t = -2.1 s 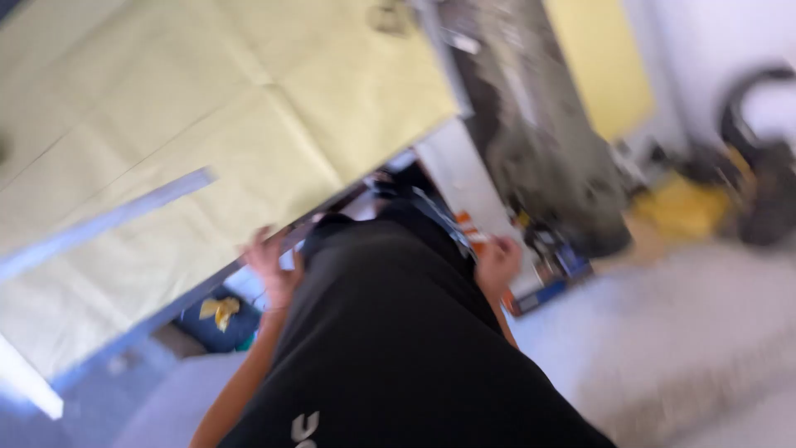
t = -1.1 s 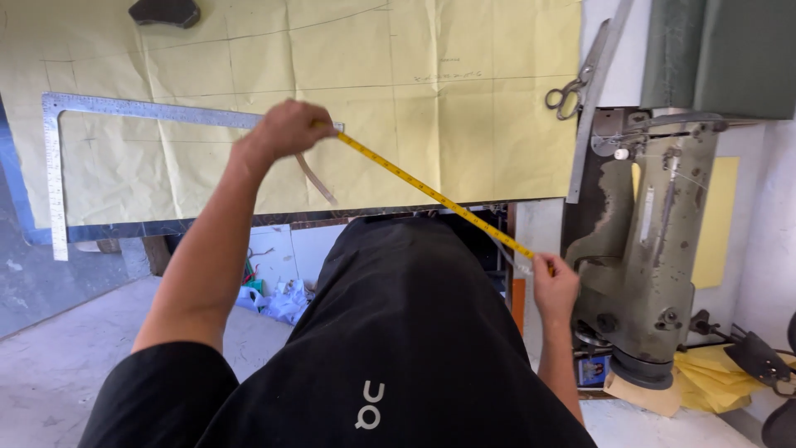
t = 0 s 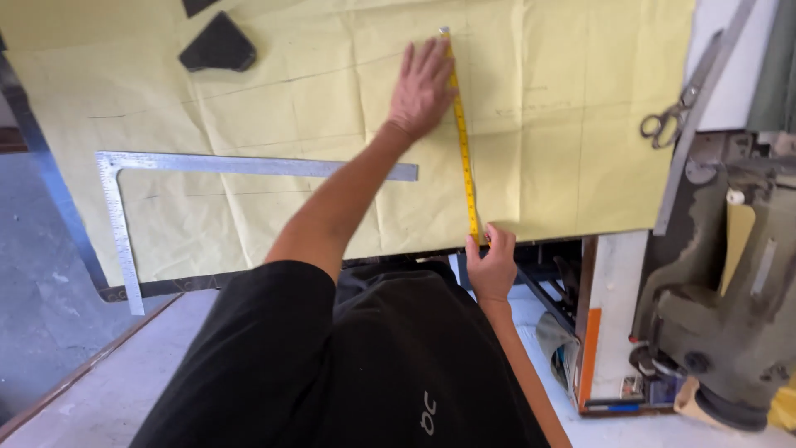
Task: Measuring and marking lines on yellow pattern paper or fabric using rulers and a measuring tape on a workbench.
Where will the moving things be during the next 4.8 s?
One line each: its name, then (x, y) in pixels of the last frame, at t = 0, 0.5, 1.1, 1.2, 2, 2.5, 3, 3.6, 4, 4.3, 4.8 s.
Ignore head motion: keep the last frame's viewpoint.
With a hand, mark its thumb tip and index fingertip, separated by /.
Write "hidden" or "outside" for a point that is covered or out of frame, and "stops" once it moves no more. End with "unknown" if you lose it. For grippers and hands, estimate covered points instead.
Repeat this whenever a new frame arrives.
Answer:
yellow measuring tape: (465, 152) (465, 150) (467, 149) (466, 151) (462, 164) (468, 174) (464, 184) (462, 170) (468, 206) (497, 223) (483, 166)
orange pencil: hidden (478, 244) (480, 242) (480, 245) (493, 290) (502, 256) (504, 192) hidden hidden hidden (502, 193)
left hand: (457, 86)/(454, 59) (465, 109)/(461, 69) (472, 108)/(468, 60) (473, 116)/(467, 61) (468, 123)/(466, 73) (473, 120)/(471, 83) (464, 157)/(461, 89) (465, 151)/(466, 95) (477, 173)/(471, 167) (491, 225)/(484, 215) (445, 87)/(459, 58)
right hand: (470, 239)/(486, 227) (469, 240)/(469, 234) (471, 233)/(465, 251) (470, 234)/(464, 250) (486, 281)/(485, 277) (520, 246)/(491, 245) (493, 184)/(492, 182) (479, 190)/(478, 198) (507, 233)/(499, 237) (493, 236)/(483, 240) (488, 191)/(486, 206)

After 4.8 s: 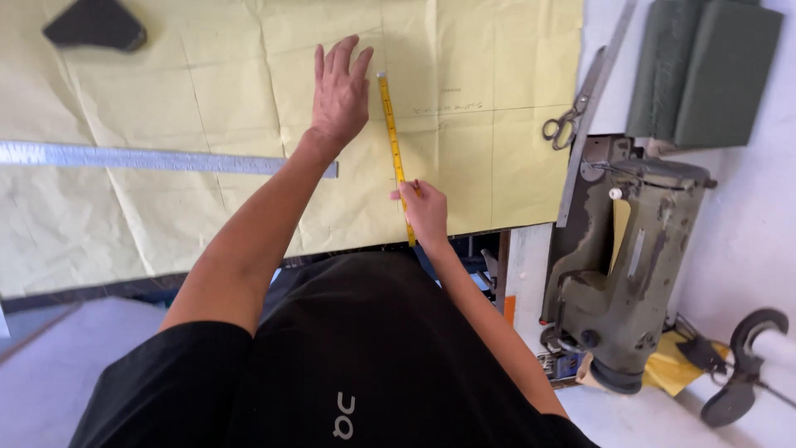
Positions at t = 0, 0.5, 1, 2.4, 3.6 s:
yellow measuring tape: (397, 159) (391, 149) (390, 147) (427, 148) (493, 137)
orange pencil: (417, 187) (413, 176) (409, 176) (444, 176) (555, 118)
left hand: (356, 79)/(367, 50) (393, 107)/(385, 85) (394, 104)/(385, 83) (440, 126)/(427, 75) (505, 121)/(497, 69)
right hand: (403, 185)/(401, 200) (400, 171)/(395, 186) (395, 170)/(395, 191) (430, 169)/(426, 182) (572, 97)/(533, 117)

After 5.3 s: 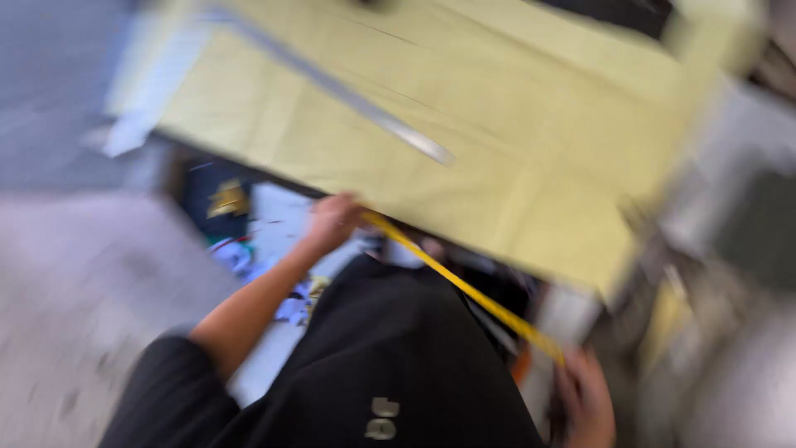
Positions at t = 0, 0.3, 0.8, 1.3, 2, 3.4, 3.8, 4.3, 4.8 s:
yellow measuring tape: (458, 281) (535, 286) (523, 333) (507, 329) stops
metal L-square ruler: (296, 62) (296, 62) (296, 62) (296, 62) (242, 79) (441, 69) (447, 82) (456, 86) (477, 96)
orange pencil: hidden hidden (284, 241) (313, 225) hidden (599, 122) (603, 68) (504, 57) (522, 69)
left hand: (368, 218)/(373, 214) (313, 274)/(307, 268) (290, 234)/(285, 226) (318, 229)/(321, 224) (380, 207)/(377, 197) (513, 104)/(467, 83) stops
right hand: (558, 369)/(563, 336) (584, 316)/(584, 307) (565, 363)/(554, 355) (540, 303)/(546, 301) (392, 156)/(393, 140) (585, 132)/(587, 112) (604, 53)/(584, 71) (499, 58)/(517, 64) (514, 74)/(535, 74)

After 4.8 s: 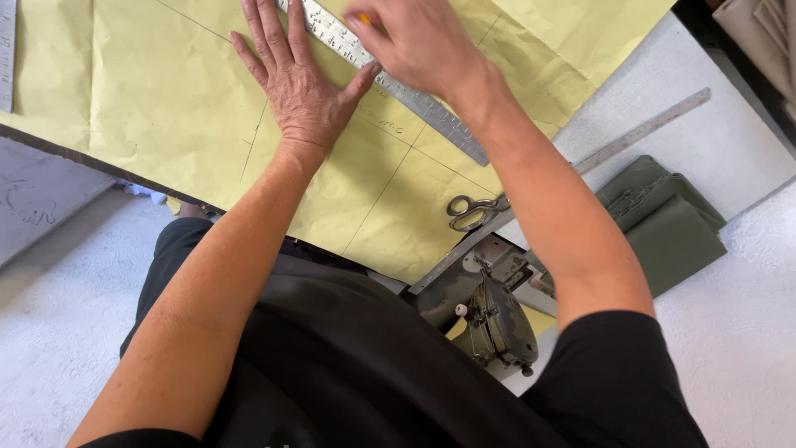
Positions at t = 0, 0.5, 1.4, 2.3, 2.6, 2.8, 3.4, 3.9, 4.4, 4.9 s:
metal L-square ruler: (321, 22) (283, 7) (291, 32) (246, 4) outside outside outside outside outside (268, 9)
orange pencil: (366, 19) (497, 116) (385, 57) (454, 168) hidden hidden hidden (325, 47) outside (377, 138)
left hand: (379, 61)/outside (383, 92)/(304, 19) (382, 101)/(303, 34) (359, 92)/(298, 34) (234, 1)/outside (230, 7)/outside (262, 82)/outside (248, 89)/outside (259, 74)/outside (247, 54)/(282, 55)
right hand: (352, 22)/(385, 40) (492, 113)/(480, 112) (378, 59)/(369, 51) (435, 182)/(455, 161) (421, 226)/(433, 218) (336, 273)/(354, 257) (249, 253)/(248, 240) (322, 45)/(322, 30) outside (255, 266)/(266, 257)

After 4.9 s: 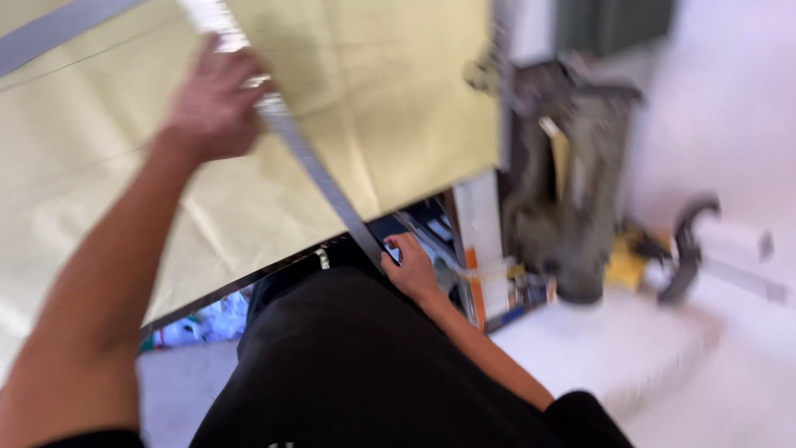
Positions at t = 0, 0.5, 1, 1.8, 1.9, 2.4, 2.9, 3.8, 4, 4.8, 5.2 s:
metal L-square ruler: (243, 62) (203, 134) (115, 201) (54, 218) stops
curved metal ruler: (504, 87) (504, 87) (502, 27) (434, 28) (432, 13) (155, 58) (140, 55) (109, 33) (96, 25) (90, 43) (113, 76)
orange pencil: (370, 74) (450, 122) (505, 156) (447, 122) (451, 114) hidden hidden outside outside (100, 15) outside
metal tailor's scissors: (488, 68) (488, 68) (488, 68) (479, 37) (487, 34) stops
left hand: (255, 110)/(273, 87) (214, 148)/(228, 126) (120, 213)/(112, 193) (275, 151)/(269, 128) (281, 142)/(276, 115) (127, 101)/(60, 101) (129, 78)/(36, 96) (105, 66)/(9, 92) (114, 60)/outside (142, 58)/outside (151, 65)/(31, 106)
right hand: (386, 254)/(386, 242) (483, 203)/(489, 191) (499, 154)/(503, 153) (424, 123)/(446, 114) (425, 117)/(440, 112) (270, 75)/(262, 55) (283, 3)/outside outside outside outside outside

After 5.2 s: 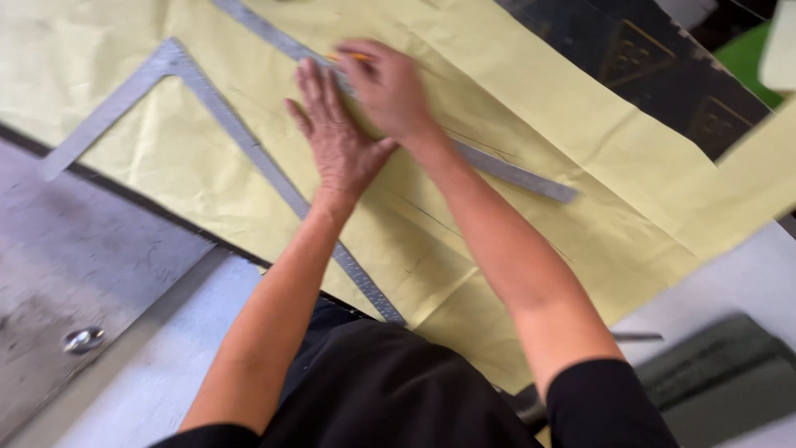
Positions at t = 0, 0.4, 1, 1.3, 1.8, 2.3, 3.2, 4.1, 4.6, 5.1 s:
yellow measuring tape: (421, 435) (421, 435) (421, 435) (421, 435) (421, 435) (421, 435) (421, 435) (399, 405) (406, 431) (384, 418)
metal L-square ruler: (249, 143) (249, 143) (249, 143) (249, 143) (256, 163) (259, 198) (257, 234) (252, 217) (184, 82) (119, 91)
curved metal ruler: (386, 117) (384, 104) (388, 109) (376, 112) (537, 285) (523, 359) stops
orange pencil: (356, 56) (478, 134) (476, 284) (476, 334) (475, 399) hidden hidden hidden hidden hidden
left hand: (410, 127)/(321, 69) (412, 117)/(317, 62) (414, 116)/(319, 62) (403, 119)/(319, 65) (317, 222)/(298, 188) (320, 251)/(315, 221) (351, 283)/(363, 265) (318, 221)/(332, 215) (290, 44)/(286, 24) (373, 409)/(367, 391)
right hand: (340, 57)/(332, 47) (463, 130)/(461, 136) (549, 171)/(548, 179) (512, 206)/(528, 187) (469, 390)/(476, 389) (408, 329)/(429, 328) (405, 363)/(416, 355) (425, 435)/(433, 445) outside (394, 420)/(394, 417)

